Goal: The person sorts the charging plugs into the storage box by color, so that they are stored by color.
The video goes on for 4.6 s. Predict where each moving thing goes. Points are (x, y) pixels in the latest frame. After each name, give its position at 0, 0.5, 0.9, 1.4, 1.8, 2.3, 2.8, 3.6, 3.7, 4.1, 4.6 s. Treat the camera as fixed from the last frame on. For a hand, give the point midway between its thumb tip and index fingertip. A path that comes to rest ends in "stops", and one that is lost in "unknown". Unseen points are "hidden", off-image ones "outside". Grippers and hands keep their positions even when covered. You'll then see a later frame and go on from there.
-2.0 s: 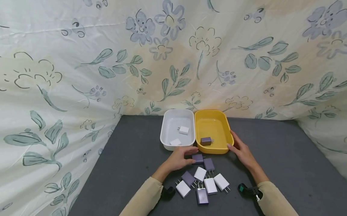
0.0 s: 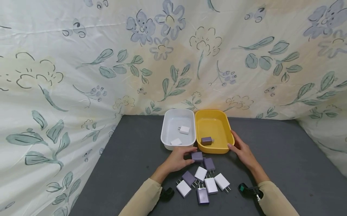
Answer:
purple charging plug: (197, 156) (198, 146) (199, 146) (201, 141) (200, 138) (204, 136) (207, 136) (209, 136) (209, 137) (204, 134) (204, 134)
left hand: (197, 156) (198, 147) (199, 145) (201, 142) (201, 139) (205, 136) (208, 136) (209, 136) (210, 137) (208, 137) (208, 141)

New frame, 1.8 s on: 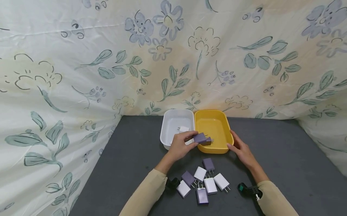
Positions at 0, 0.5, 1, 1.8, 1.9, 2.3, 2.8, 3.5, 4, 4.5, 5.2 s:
purple charging plug: (200, 138) (203, 136) (206, 136) (208, 136) (208, 137) (203, 134) stops
left hand: (200, 139) (204, 136) (207, 136) (208, 136) (209, 137) (207, 137) (207, 141) (205, 151) (204, 158) (203, 166) (204, 172)

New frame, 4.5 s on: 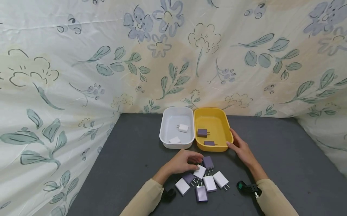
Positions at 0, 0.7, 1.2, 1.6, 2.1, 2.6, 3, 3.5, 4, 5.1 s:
white charging plug: (200, 172) (200, 171) (200, 172) (200, 171) (200, 171) (199, 168) (198, 167) (198, 160) (197, 155) (186, 139)
left hand: (203, 164) (204, 171) (205, 172) (205, 172) (205, 171) (203, 168) (202, 166) (201, 159) (200, 154) (189, 139)

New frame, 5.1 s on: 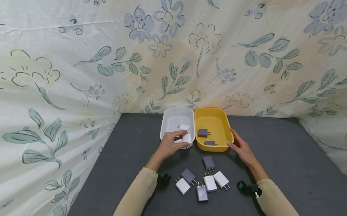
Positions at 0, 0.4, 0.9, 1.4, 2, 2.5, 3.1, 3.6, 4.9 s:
white charging plug: (187, 139) (185, 135) (183, 130) (180, 127) (176, 125) (179, 131) stops
left hand: (189, 139) (188, 135) (185, 130) (182, 126) (178, 124) (176, 124) (177, 130) (179, 135) (191, 166)

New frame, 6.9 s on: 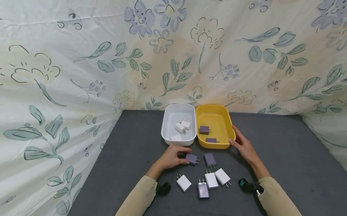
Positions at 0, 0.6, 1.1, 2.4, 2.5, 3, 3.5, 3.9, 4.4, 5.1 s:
purple charging plug: (191, 158) (193, 155) (195, 142) (203, 127) (204, 127) (207, 128) (207, 128) (206, 135) stops
left hand: (192, 158) (193, 153) (195, 141) (204, 126) (204, 126) (208, 127) (209, 127) (206, 126) (205, 129) (209, 138)

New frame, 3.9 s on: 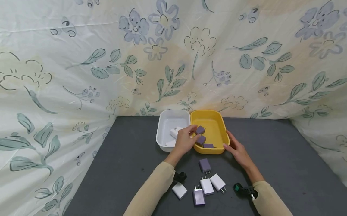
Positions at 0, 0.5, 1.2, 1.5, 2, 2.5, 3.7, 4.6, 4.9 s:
purple charging plug: (205, 165) (205, 165) (205, 165) (205, 165) (205, 165) (205, 165) (205, 165) (209, 155) (209, 150)
left hand: (201, 131) (199, 134) (204, 142) (205, 150) (205, 158) (207, 164) (207, 165) (210, 156) (210, 151)

